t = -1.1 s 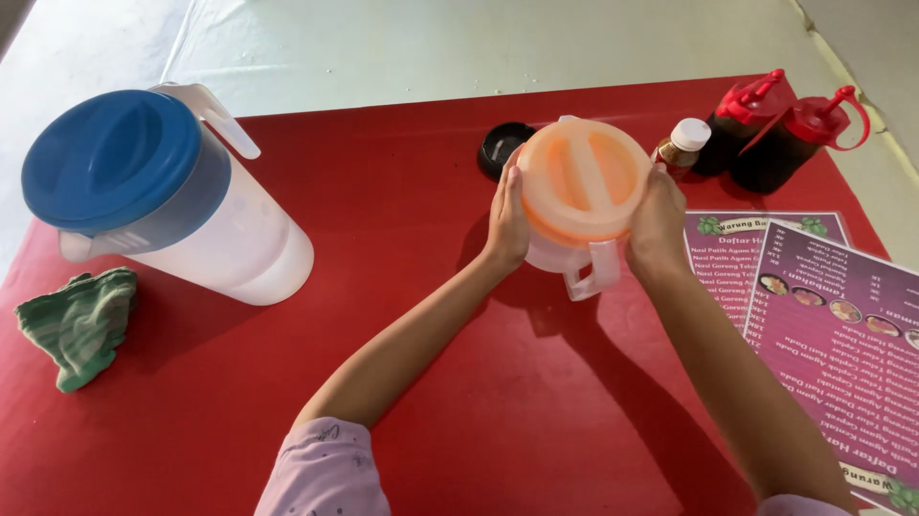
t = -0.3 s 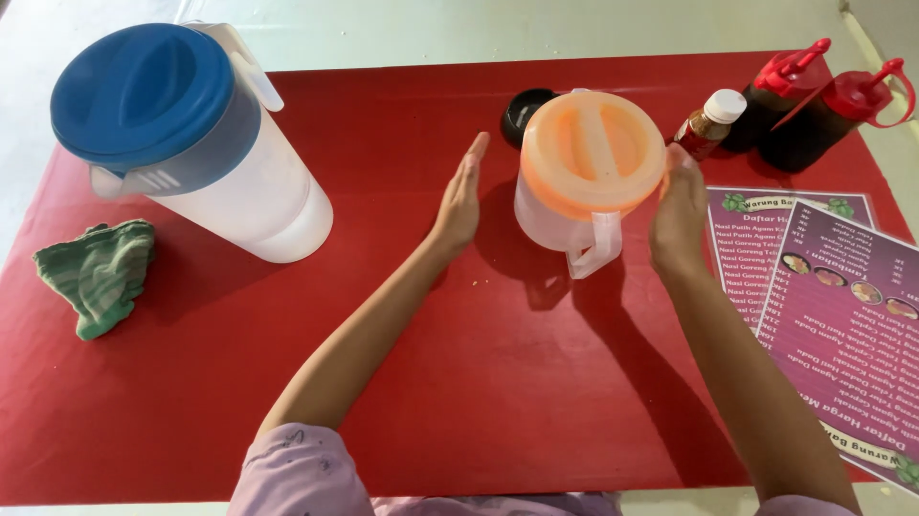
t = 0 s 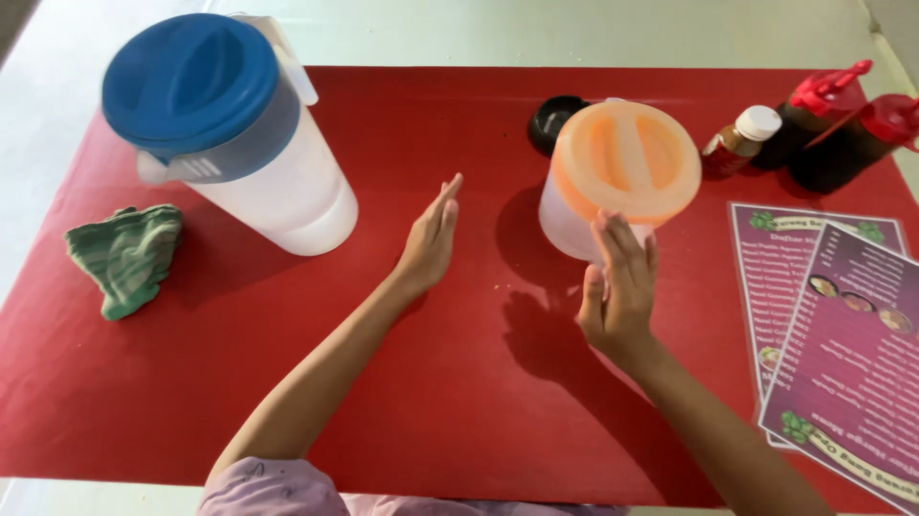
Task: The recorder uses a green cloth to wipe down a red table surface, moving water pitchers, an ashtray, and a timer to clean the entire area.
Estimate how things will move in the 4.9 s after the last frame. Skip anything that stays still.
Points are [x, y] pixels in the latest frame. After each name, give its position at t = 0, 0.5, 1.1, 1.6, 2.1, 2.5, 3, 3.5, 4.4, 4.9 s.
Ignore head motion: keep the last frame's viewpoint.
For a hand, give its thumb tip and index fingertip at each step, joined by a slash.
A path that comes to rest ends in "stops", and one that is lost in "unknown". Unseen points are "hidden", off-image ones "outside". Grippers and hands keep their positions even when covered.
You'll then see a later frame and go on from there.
green cloth: [126, 257] [137, 255] [423, 334] [530, 284] [460, 95] [403, 202] [429, 64] [508, 169] [391, 72] [373, 87]
left hand: [442, 197]/[447, 173] [175, 274]/[102, 248] [380, 385]/[394, 336] [498, 311]/[527, 293] [447, 134]/[457, 100] [409, 241]/[411, 202] [423, 90]/[419, 63] [489, 209]/[515, 178] [408, 90]/[398, 67] [529, 93]/[520, 73]
right hand: [616, 260]/[625, 217] [496, 290]/[492, 254] [557, 298]/[548, 259] [659, 313]/[661, 270] [667, 301]/[666, 261] [671, 304]/[669, 266] [699, 311]/[695, 277] [704, 318]/[703, 284] [730, 264]/[739, 229] [656, 117]/[652, 109]

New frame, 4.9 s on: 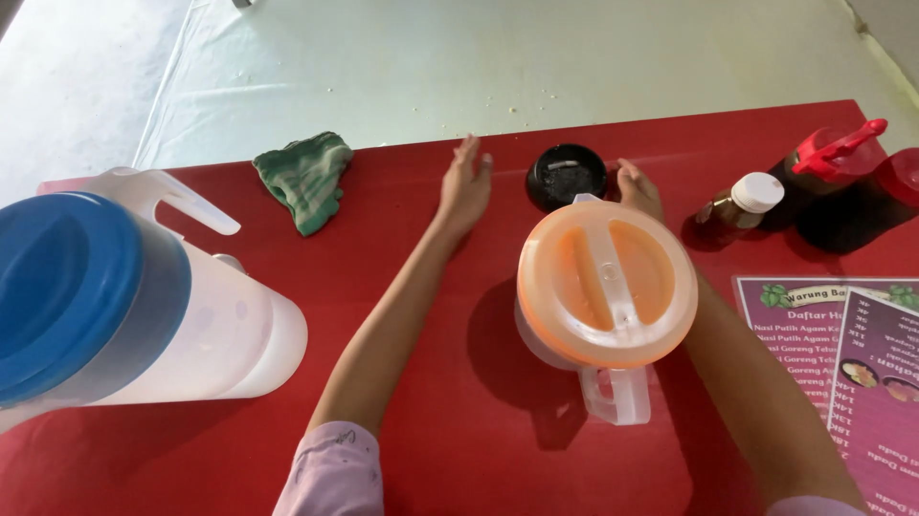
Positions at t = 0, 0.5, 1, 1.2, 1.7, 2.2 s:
black round ashtray: [566, 178] [556, 159] [443, 127] [395, 195] [390, 295] [380, 320]
left hand: [483, 156]/[472, 134] [522, 156]/[520, 130] [421, 117]/[428, 86] [383, 173]/[377, 139] [376, 272]/[373, 237] [379, 280]/[372, 244]
right hand: [623, 168]/[618, 157] [586, 152]/[584, 134] [499, 111]/[480, 100] [450, 168]/[435, 159] [442, 264]/[440, 254] [420, 289]/[426, 245]

